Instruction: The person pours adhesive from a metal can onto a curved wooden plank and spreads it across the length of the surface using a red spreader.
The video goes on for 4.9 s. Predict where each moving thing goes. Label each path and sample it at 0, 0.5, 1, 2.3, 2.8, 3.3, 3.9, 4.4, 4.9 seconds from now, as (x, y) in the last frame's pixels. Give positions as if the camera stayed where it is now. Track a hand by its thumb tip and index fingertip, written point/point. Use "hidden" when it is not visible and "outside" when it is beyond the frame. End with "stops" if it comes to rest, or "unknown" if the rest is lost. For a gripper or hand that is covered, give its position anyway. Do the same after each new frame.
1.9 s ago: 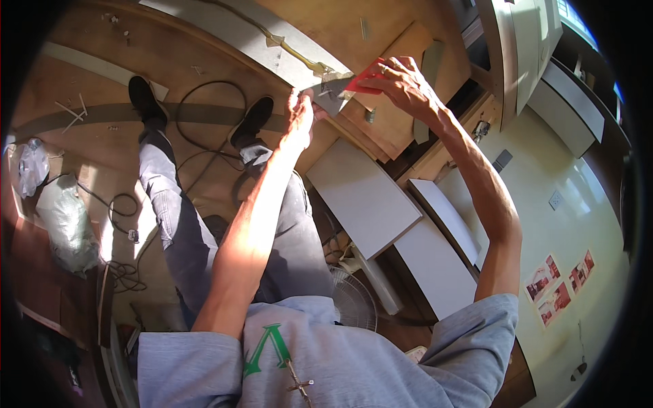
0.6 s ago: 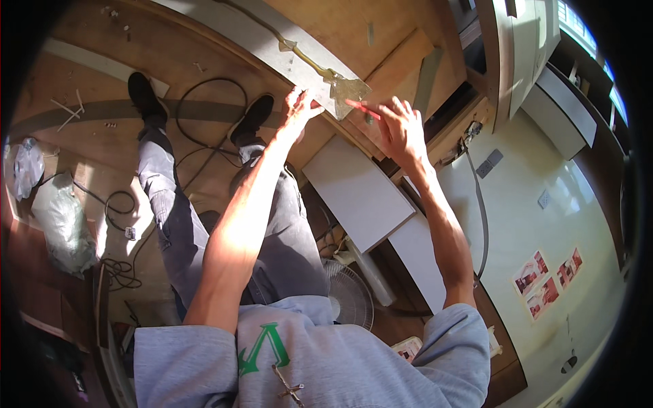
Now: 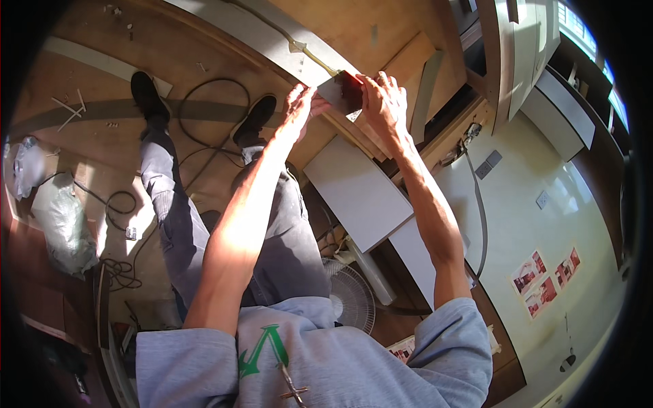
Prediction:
red plastic spreader: (352, 87) (337, 124) (350, 88) (330, 97) (329, 90) (325, 90) (325, 81) (327, 79) (319, 74)
long gray laminate strip: (189, 5) (181, 5) outside stops
left hand: (312, 85)/(316, 87) (310, 88)/(311, 86) (298, 93)/(298, 87) (146, 90)/(148, 85) (106, 125)/(108, 111) (179, 93)/(178, 86) (249, 60)/(241, 57) (254, 58)/(248, 54) (256, 64)/(254, 63)
right hand: (363, 87)/(358, 77) (353, 130)/(344, 118) (351, 94)/(351, 86) (338, 96)/(337, 100) (328, 86)/(330, 90) (315, 95)/(322, 85) (316, 84)/(326, 76) stops

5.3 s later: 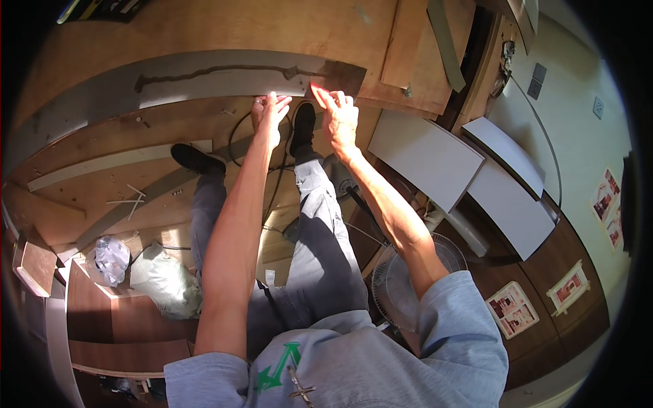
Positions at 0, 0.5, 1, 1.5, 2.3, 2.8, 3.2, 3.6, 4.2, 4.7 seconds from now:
red plastic spreader: (319, 95) (331, 89) (325, 106) (321, 80) (346, 85) (352, 86) (334, 86) (341, 90) (319, 77) (330, 78)
long gray laminate strip: (102, 96) (102, 96) (102, 96) (102, 96) (100, 101) (106, 94) (106, 93) (105, 97) (97, 113) (97, 100)
left hand: (273, 91)/(272, 94) (269, 90)/(268, 94) (271, 89)/(271, 94) (269, 91)/(269, 95) (282, 94)/(284, 94) (304, 107)/(314, 102) (295, 98)/(303, 98) (297, 96)/(299, 107) (294, 94)/(294, 100) (284, 95)/(286, 100)
right hand: (327, 107)/(320, 93) (341, 104)/(338, 90) (337, 115)/(329, 103) (331, 89)/(332, 76) (347, 82)/(353, 88) (353, 78)/(359, 83) (337, 93)/(338, 83) (341, 83)/(346, 86) (333, 78)/(333, 71) (338, 86)/(337, 76)

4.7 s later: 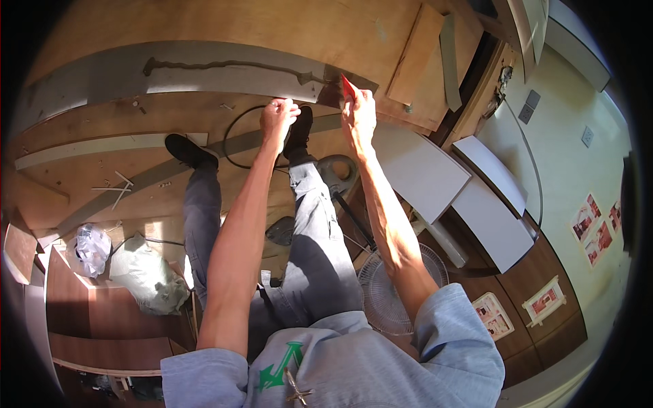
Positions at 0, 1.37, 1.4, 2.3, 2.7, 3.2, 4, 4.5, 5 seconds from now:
red plastic spreader: (348, 88) (335, 81) (336, 82) (328, 88) (329, 84) (316, 76) (334, 95) stops
left hand: (298, 97)/(299, 102) (153, 207)/(153, 199) (150, 208)/(150, 200) (121, 172)/(121, 164) (92, 177)/(92, 171) (101, 179)/(99, 173) (105, 180)/(103, 174) (103, 181)/(101, 174) (108, 184)/(104, 175)
right hand: (355, 97)/(355, 87) (326, 87)/(329, 74) (325, 87)/(329, 75) (325, 91)/(330, 84) (324, 90)/(329, 82) (311, 88)/(318, 75) (325, 99)/(333, 91) (329, 96)/(336, 92) (326, 93)/(328, 87)

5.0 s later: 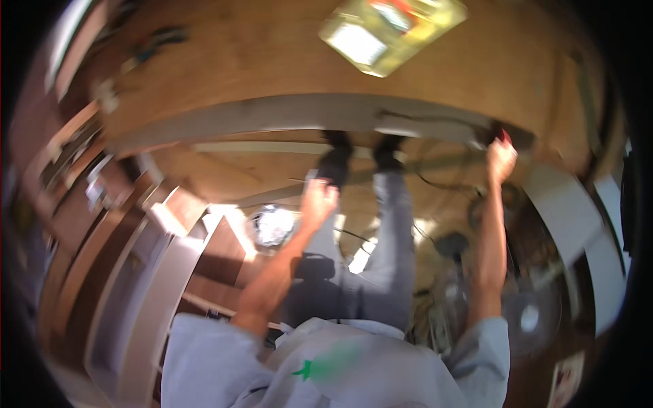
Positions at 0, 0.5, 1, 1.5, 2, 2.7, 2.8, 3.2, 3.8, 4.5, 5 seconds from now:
red plastic spreader: (503, 138) (500, 136) (497, 133) (483, 124) (492, 136) (500, 132) (497, 131) (482, 128) (481, 127) (484, 133) (453, 153)
right hand: (498, 139)/(500, 133) (496, 139)/(497, 135) (494, 136)/(497, 131) (479, 133)/(480, 125) (490, 142)/(493, 133) (498, 137)/(500, 128) (494, 137)/(496, 126) (477, 138)/(481, 127) (478, 129)/(479, 125) (482, 142)/(480, 129) (463, 164)/(459, 147)

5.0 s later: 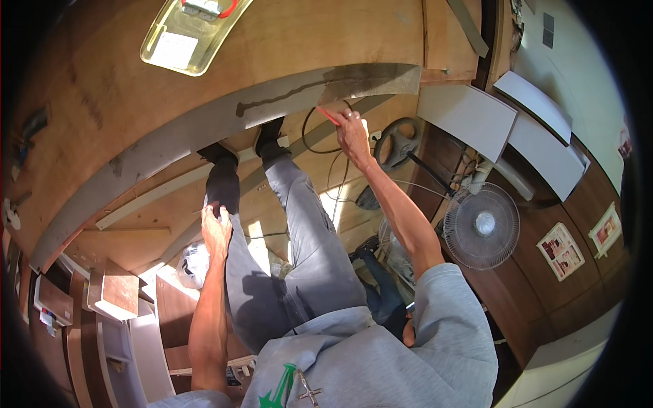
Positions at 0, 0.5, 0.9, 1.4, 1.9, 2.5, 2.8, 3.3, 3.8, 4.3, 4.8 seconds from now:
red plastic spreader: (330, 116) (354, 95) (343, 115) (329, 95) (339, 80) (338, 80) (336, 80) (336, 112) (325, 84) stops
left hand: (222, 207)/(216, 203) (221, 208)/(215, 204) (221, 208)/(215, 204) (222, 208)/(217, 204) (224, 210)/(218, 206) (220, 188)/(212, 180) (201, 140)/(185, 128) stops
right hand: (345, 121)/(333, 107) (363, 103)/(356, 92) (351, 115)/(339, 104) (340, 102)/(331, 88) (345, 90)/(331, 76) (342, 90)/(328, 76) (341, 91)/(327, 76) (342, 125)/(329, 112) (331, 93)/(317, 79) (327, 91)/(313, 78) (326, 96)/(311, 83)

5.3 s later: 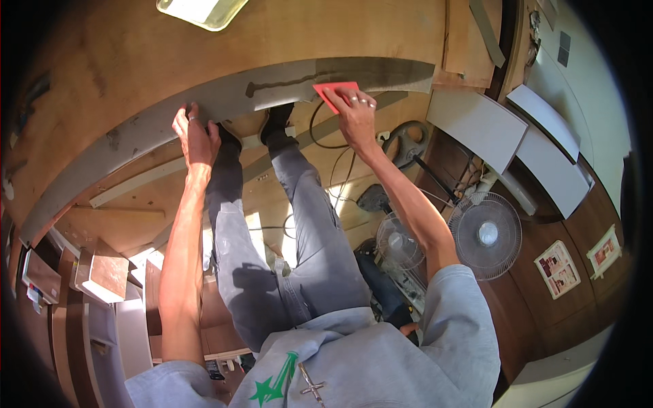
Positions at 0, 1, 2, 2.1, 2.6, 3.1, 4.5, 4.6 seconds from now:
red plastic spreader: (336, 96) (324, 72) (305, 77) (306, 76) (304, 74) (310, 113) (284, 84) (285, 81)
right hand: (342, 107)/(329, 91) (327, 83)/(312, 67) (306, 89)/(293, 73) (306, 88)/(293, 72) (305, 88)/(290, 72) (310, 123)/(300, 111) (284, 98)/(270, 79) (285, 95)/(270, 76)

